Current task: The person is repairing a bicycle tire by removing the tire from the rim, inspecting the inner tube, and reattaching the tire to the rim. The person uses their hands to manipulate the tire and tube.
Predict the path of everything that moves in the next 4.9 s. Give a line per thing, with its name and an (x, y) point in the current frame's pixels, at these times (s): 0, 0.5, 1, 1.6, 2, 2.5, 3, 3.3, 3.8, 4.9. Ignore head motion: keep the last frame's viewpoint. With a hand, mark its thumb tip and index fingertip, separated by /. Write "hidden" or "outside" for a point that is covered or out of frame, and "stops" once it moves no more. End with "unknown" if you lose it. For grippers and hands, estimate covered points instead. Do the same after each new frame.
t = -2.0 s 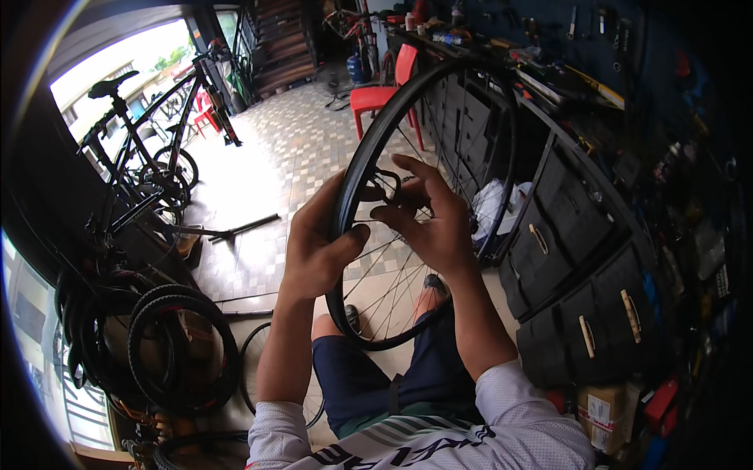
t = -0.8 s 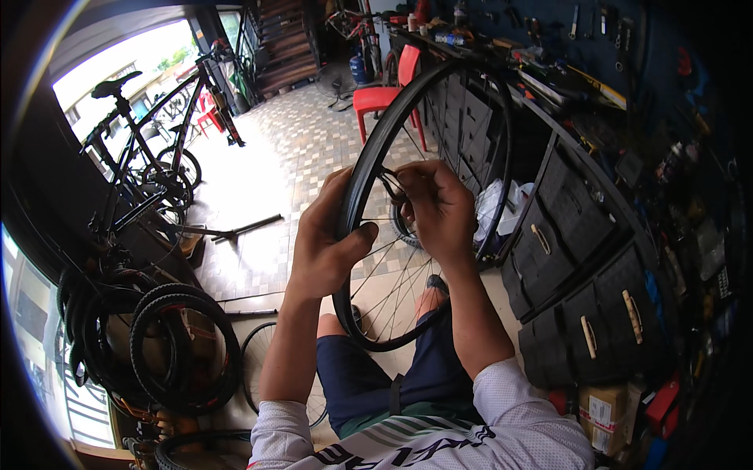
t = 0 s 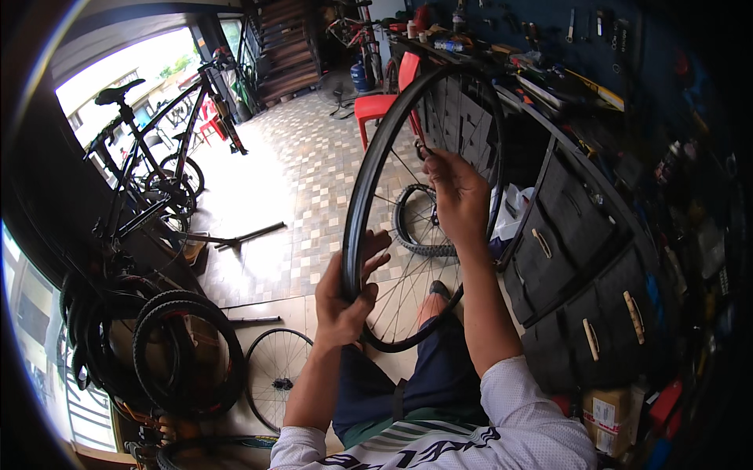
black spoked bicycle wheel without tire: (426, 207) (412, 203) (409, 206) (406, 221) (390, 226) (385, 214) (397, 210) (404, 202) (403, 199) (416, 206)
small black spoke wrench: (421, 149) (375, 172) (376, 181) (409, 210) (407, 204) (405, 196) (403, 189) (407, 180) (386, 171) (396, 174)
left hand: (380, 286)/(365, 232) (349, 226)/(346, 168) (356, 233)/(354, 181) (379, 273)/(374, 207) (387, 306)/(371, 239) (377, 284)/(366, 213) (378, 245)/(372, 182) (378, 236)/(373, 171) (367, 227)/(365, 169) (369, 234)/(370, 171)
right hand: (429, 164)/(427, 156) (385, 186)/(384, 166) (378, 195)/(379, 167) (413, 211)/(413, 191) (400, 241)/(413, 221) (401, 187)/(410, 197) (388, 204)/(407, 172) (412, 165)/(415, 162) (383, 180)/(394, 165) (391, 187)/(404, 165)

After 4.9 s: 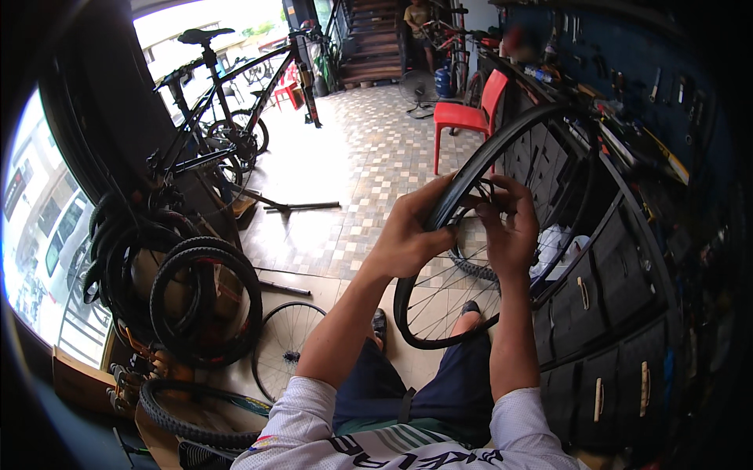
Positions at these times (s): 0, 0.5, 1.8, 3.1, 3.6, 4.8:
small black spoke wrench: (484, 189) (487, 195) (483, 196) (488, 200) (489, 195) (496, 199)
right hand: (476, 201)/(492, 183) (471, 204)/(491, 180) (471, 207)/(488, 188) (489, 205)/(497, 193) (478, 202)/(491, 187) (503, 183)/(497, 192)

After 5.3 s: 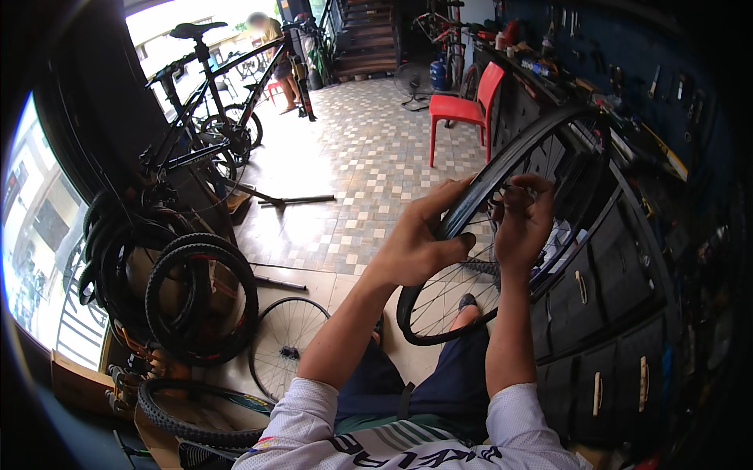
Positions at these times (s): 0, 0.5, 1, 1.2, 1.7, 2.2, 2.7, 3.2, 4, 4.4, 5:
small black spoke wrench: (501, 195) (499, 190) (495, 191) (495, 189) (503, 190) (495, 187) (496, 188) (513, 196) (517, 196) (514, 193) (502, 189)
left hand: (465, 243)/(476, 180) (467, 239)/(478, 180) (466, 235)/(475, 176) (462, 235)/(473, 175) (471, 235)/(483, 172) (469, 231)/(474, 174) (469, 231)/(478, 172) (477, 242)/(490, 182) (484, 243)/(497, 182) (479, 236)/(492, 176) (471, 228)/(478, 170)
right hand: (507, 190)/(510, 182) (492, 199)/(496, 183) (494, 192)/(497, 188) (488, 197)/(501, 170) (515, 172)/(510, 176) (488, 192)/(498, 176) (493, 187)/(492, 187) (504, 203)/(512, 183) (515, 196)/(523, 180) (504, 194)/(505, 193) (501, 190)/(504, 183)

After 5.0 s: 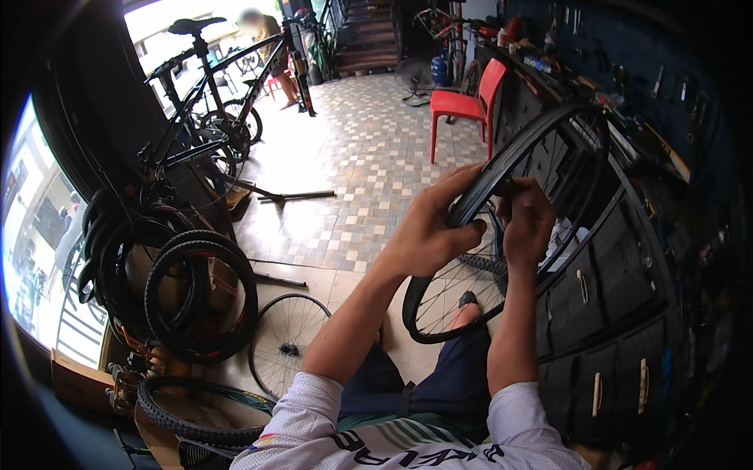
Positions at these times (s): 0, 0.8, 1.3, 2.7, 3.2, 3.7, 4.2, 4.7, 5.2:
black spoked bicycle wheel without tire: (507, 222) (508, 224) (511, 224) (507, 225) (513, 222) (523, 225) (518, 222) (512, 223) (520, 230)
small black spoke wrench: (505, 188) (505, 189) (509, 189) (507, 193) (504, 188) (518, 194) (518, 178) (488, 179) (486, 198)
left hand: (473, 229)/(481, 169) (475, 232)/(483, 174) (480, 235)/(489, 178) (479, 235)/(491, 170) (479, 235)/(482, 177) (444, 308)/(456, 256) (451, 253)/(469, 184) (452, 241)/(461, 187) (469, 236)/(475, 191)
right hand: (503, 190)/(506, 182) (503, 197)/(512, 179) (505, 198)/(514, 180) (518, 190)/(518, 180) (496, 198)/(512, 173) (528, 188)/(512, 191) (516, 191)/(520, 174) (487, 193)/(495, 176) (487, 212)/(491, 189)

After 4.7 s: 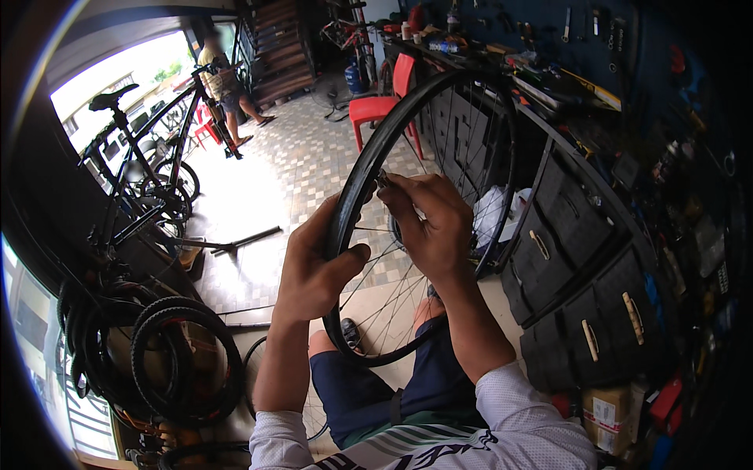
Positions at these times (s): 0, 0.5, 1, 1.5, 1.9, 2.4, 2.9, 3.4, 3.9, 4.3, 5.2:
black spoked bicycle wheel without tire: (420, 215) (427, 220) (436, 219) (436, 221) (424, 220) (423, 219) (420, 219) (418, 221) (416, 226) (410, 225) (422, 223)
small black spoke wrench: (384, 180) (383, 200) (395, 192) (400, 206) (390, 206) (392, 204) (388, 200) (390, 200) (404, 201) (395, 195) (400, 199)
left hand: (364, 250)/(360, 196) (375, 242)/(372, 197) (388, 244)/(382, 184) (378, 258)/(379, 198) (370, 255)/(369, 198) (369, 250)/(367, 190) (368, 244)/(364, 190) (366, 247)/(366, 195) (375, 246)/(372, 191) (373, 242)/(371, 189) (377, 248)/(378, 194)
right hand: (388, 193)/(390, 175) (387, 213)/(386, 190) (395, 216)/(406, 187) (397, 206)/(402, 213) (390, 211)/(400, 192) (380, 223)/(403, 191) (381, 219)/(396, 193) (381, 222)/(392, 199) (406, 187)/(407, 186) (393, 210)/(410, 184) (391, 208)/(400, 195)

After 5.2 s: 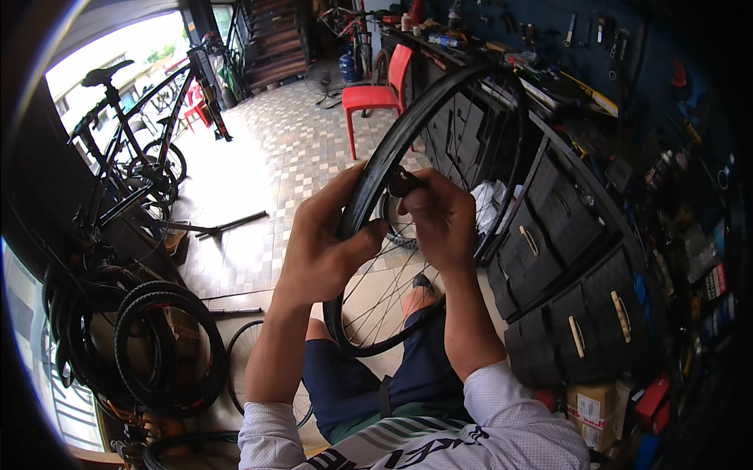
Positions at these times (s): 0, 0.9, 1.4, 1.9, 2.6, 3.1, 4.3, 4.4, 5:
black spoked bicycle wheel without tire: (426, 207) (421, 212) (415, 214) (413, 215) (417, 214) (411, 213) (419, 215) (418, 215) (424, 218)
small black spoke wrench: (402, 182) (418, 179) (418, 186) (413, 182) (416, 182) (413, 181) (426, 185) (423, 183) (436, 188)
left hand: (379, 230)/(382, 175) (392, 226)/(391, 169) (388, 235)/(385, 171) (388, 234)/(384, 171) (393, 233)/(387, 171) (389, 231)/(386, 170) (396, 226)/(391, 165) (396, 227)/(391, 166) (403, 237)/(398, 169)
right hand: (394, 190)/(402, 178) (427, 178)/(430, 171) (417, 195)/(431, 173) (405, 199)/(421, 175) (417, 193)/(432, 172) (406, 194)/(415, 174) (418, 186)/(425, 181) (415, 191)/(422, 182) (444, 169)/(446, 177)

